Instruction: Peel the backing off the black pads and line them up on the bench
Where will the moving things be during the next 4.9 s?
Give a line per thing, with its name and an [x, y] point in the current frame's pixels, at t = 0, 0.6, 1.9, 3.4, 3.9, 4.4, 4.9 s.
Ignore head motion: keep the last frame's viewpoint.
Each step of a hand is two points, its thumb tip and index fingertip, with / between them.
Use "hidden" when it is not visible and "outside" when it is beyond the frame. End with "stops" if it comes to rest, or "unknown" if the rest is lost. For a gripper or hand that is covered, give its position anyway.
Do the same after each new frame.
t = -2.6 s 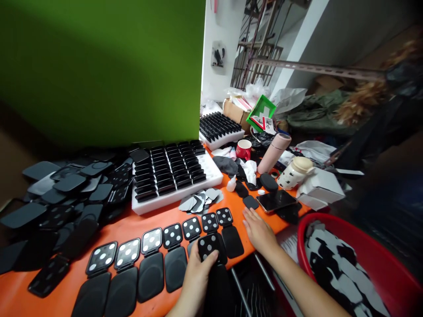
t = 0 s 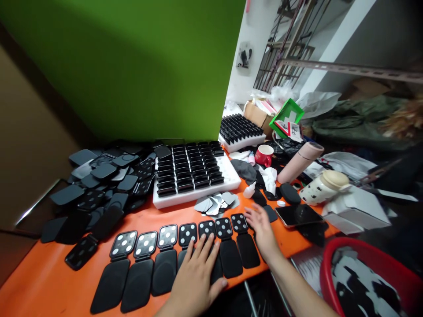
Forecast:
small white glue bottle: [249, 190] [261, 199] [272, 211] [271, 212] [272, 214] [269, 214] [254, 215]
left hand: [223, 279]/[222, 243] [264, 296]/[265, 260] [267, 289]/[269, 257] stops
right hand: [255, 215]/[249, 205] [259, 194]/[260, 193] [270, 203]/[267, 206] [270, 204]/[265, 207] [269, 208]/[265, 210] [267, 208]/[261, 210] [249, 209]/[247, 213]

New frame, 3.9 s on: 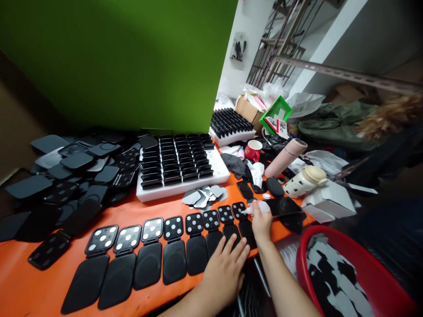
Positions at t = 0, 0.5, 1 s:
small white glue bottle: [258, 208] [255, 208] [240, 209]
right hand: [255, 202]/[251, 204] [254, 201]/[248, 204] [236, 203]/[235, 207]

